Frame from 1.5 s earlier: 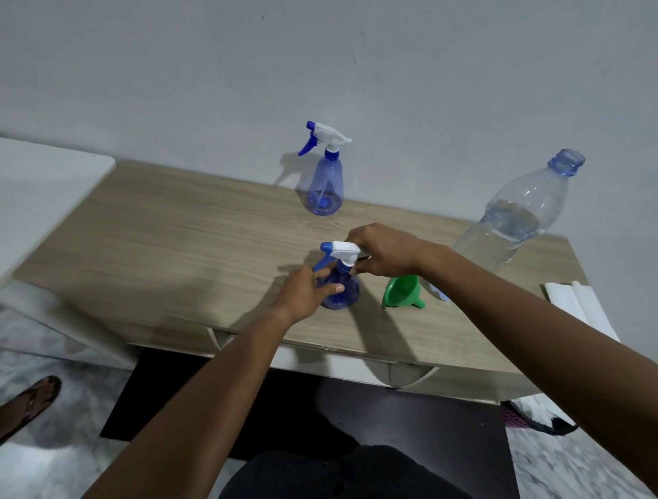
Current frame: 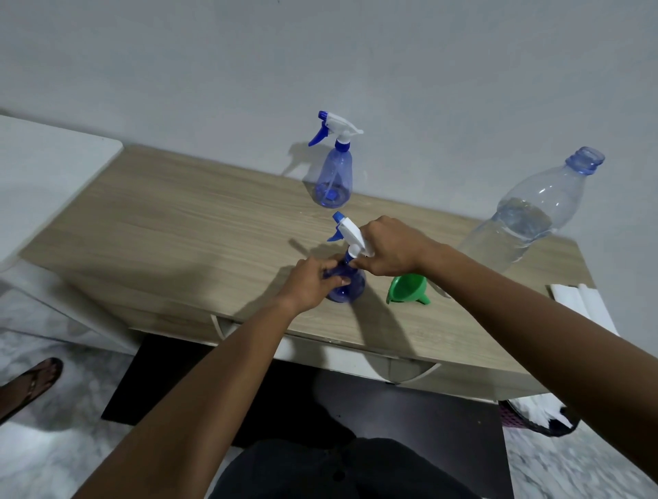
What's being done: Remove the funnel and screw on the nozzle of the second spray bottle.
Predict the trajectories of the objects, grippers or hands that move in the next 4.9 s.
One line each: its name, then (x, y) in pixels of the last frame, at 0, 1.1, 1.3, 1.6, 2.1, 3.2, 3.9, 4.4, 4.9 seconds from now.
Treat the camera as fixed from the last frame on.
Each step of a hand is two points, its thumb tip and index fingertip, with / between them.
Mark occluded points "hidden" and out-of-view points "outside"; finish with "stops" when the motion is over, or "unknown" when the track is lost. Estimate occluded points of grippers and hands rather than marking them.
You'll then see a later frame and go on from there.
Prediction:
right hand: (351, 259)/(375, 251) (355, 264)/(369, 251) (354, 263)/(374, 249) (347, 265)/(374, 248) (353, 263)/(356, 249) (348, 259)/(373, 247) (353, 261)/(371, 249) (355, 266)/(350, 247) (352, 273)/(347, 259)

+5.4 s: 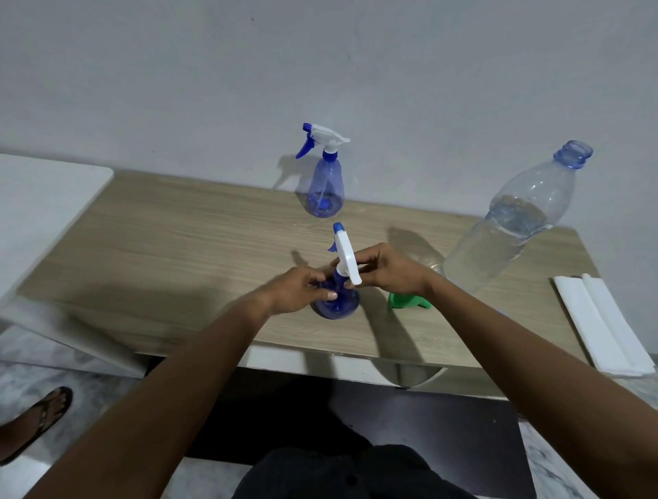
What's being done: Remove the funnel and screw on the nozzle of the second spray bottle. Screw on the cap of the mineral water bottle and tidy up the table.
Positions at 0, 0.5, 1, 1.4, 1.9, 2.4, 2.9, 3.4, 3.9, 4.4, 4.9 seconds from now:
round blue spray bottle: (337, 299) (340, 303) (343, 325) (341, 328) (341, 327) (346, 318) (367, 222) (366, 208) (364, 200) stops
white and blue spray nozzle: (345, 253) (349, 244) (344, 257) (344, 260) (344, 259) (350, 250) (367, 167) (373, 164) (370, 158) stops
left hand: (339, 296)/(337, 298) (336, 294)/(343, 282) (336, 313)/(342, 311) (333, 319)/(340, 315) (332, 316)/(339, 314) (338, 305)/(345, 302) (367, 234)/(362, 218) (361, 212)/(360, 198) (362, 212)/(360, 198) (478, 252)/(453, 214) (534, 252)/(505, 222)
right hand: (349, 287)/(337, 269) (338, 275)/(340, 267) (329, 275)/(331, 274) (326, 275)/(332, 276) (326, 272)/(331, 275) (336, 266)/(347, 257) (371, 193)/(373, 183) (378, 205)/(377, 192) (375, 207)/(388, 192) (479, 281)/(482, 274) (494, 323)/(496, 308)

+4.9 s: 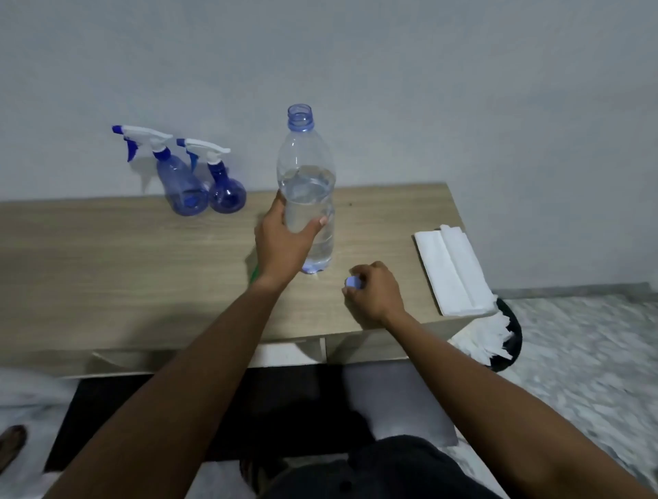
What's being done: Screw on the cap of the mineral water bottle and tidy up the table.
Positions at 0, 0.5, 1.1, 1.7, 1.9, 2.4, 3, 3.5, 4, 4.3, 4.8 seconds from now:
light blue bottle cap: (353, 282) (350, 191) (304, 99) (300, 113) (300, 113) (300, 112) (300, 114) (297, 114) (301, 116) stops
left hand: (326, 217)/(302, 192) (329, 212)/(298, 169) (311, 162)/(309, 130) (310, 161)/(305, 129) (311, 159)/(305, 129) (305, 163)/(302, 127) (306, 163)/(302, 129) (303, 167)/(302, 131) (306, 165)/(304, 129) (305, 167)/(305, 130) (298, 194)/(289, 157)
right hand: (345, 289)/(353, 274) (346, 200)/(349, 183) (309, 108)/(297, 87) (304, 115)/(286, 97) (305, 115)/(287, 100) (292, 119)/(300, 108) (307, 116)/(288, 105) (290, 120)/(305, 114) (307, 122)/(292, 114) (290, 119)/(310, 119) (294, 147)/(305, 142)

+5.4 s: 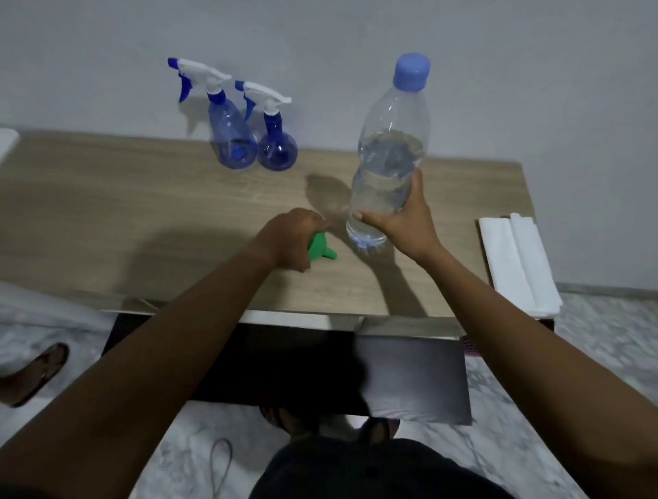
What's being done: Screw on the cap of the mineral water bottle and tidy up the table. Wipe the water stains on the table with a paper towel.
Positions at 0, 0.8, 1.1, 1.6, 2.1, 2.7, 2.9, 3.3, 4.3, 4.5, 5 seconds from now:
green funnel: (319, 247) (314, 168) (322, 158) stops
clear plastic water bottle: (389, 162) (385, 141) (378, 100) (373, 81) (372, 78) (370, 83) stops
light blue bottle cap: (411, 71) (410, 49) (397, 9) outside outside stops
white paper towel sheet: (518, 263) (518, 263) (518, 263) (518, 263) (518, 263) (518, 263) (518, 263) (502, 264) (531, 266) (526, 265) (525, 263)
left hand: (308, 269)/(323, 232) (326, 175)/(308, 166) (332, 165)/(317, 159) (331, 165)/(315, 157) (331, 163)/(311, 149) (432, 240)/(422, 225) (495, 263)/(488, 242) (518, 285)/(509, 256) (517, 285)/(516, 255) (535, 294)/(524, 253) (527, 293)/(518, 254)
right hand: (358, 216)/(396, 170) (356, 189)/(387, 151) (352, 146)/(385, 112) (348, 133)/(382, 97) (346, 134)/(386, 92) (472, 230)/(480, 216) (530, 252)/(536, 243) (540, 269)/(548, 266) (601, 288)/(599, 268) (600, 279)/(588, 266) (575, 269)/(575, 261)

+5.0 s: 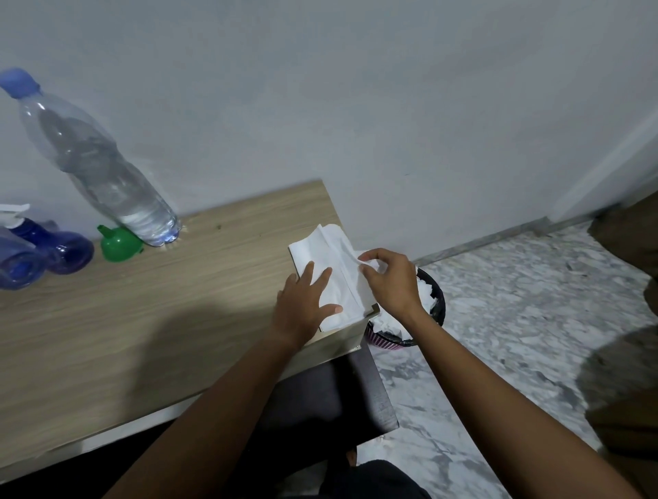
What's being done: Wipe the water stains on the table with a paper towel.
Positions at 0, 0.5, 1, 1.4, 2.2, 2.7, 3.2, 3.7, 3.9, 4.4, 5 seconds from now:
white paper towel sheet: (342, 270) (341, 262) (352, 231) (234, 251) (11, 313) (12, 322) (46, 297) (37, 295) (35, 282) (47, 303) (116, 263)
left hand: (340, 303)/(326, 267) (332, 307)/(319, 268) (332, 305)/(323, 269) (220, 319)/(210, 288) (11, 391)/outside (8, 386)/outside (17, 389)/outside (40, 386)/(11, 340) (39, 388)/(10, 340) (38, 386)/(9, 341) (113, 370)/(81, 317)
right hand: (364, 266)/(360, 260) (368, 247)/(360, 241) (364, 205)/(354, 194) (236, 226)/(230, 226) outside outside (40, 314)/(40, 305) (31, 316)/(35, 312) (32, 299)/(29, 297) (51, 328)/(40, 314) (113, 280)/(114, 278)

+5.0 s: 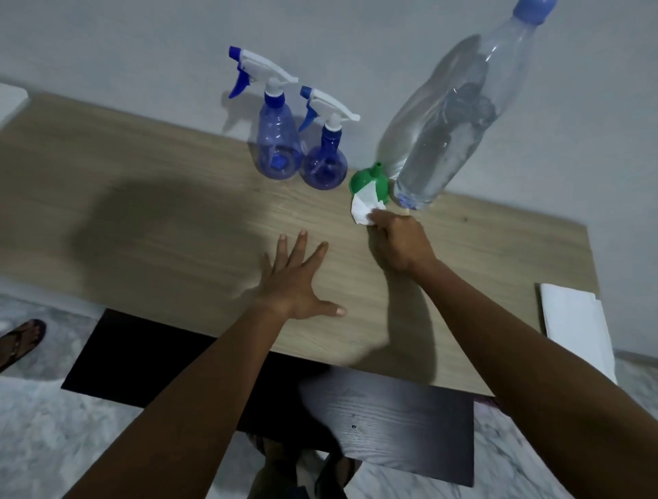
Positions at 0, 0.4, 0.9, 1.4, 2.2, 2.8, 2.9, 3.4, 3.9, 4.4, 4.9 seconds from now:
white paper towel sheet: (366, 205) (353, 256) (403, 216) (350, 260) (295, 266) (251, 323) (260, 303) (242, 194) (241, 192) (274, 271) (360, 299)
left hand: (344, 312)/(324, 241) (346, 313)/(324, 239) (345, 313)/(325, 240) (307, 322)/(292, 245) (231, 334)/(232, 257) (224, 329)/(232, 256) (216, 317)/(224, 247) (212, 303)/(212, 221) (213, 301)/(212, 221) (231, 314)/(237, 240) (321, 339)/(316, 292)
right hand: (374, 226)/(366, 221) (377, 286)/(359, 271) (409, 242)/(401, 232) (352, 296)/(349, 279) (318, 292)/(304, 274) (280, 359)/(257, 335) (283, 324)/(276, 303) (248, 215)/(247, 209) (232, 208)/(244, 189) (279, 286)/(270, 271) (367, 334)/(359, 299)

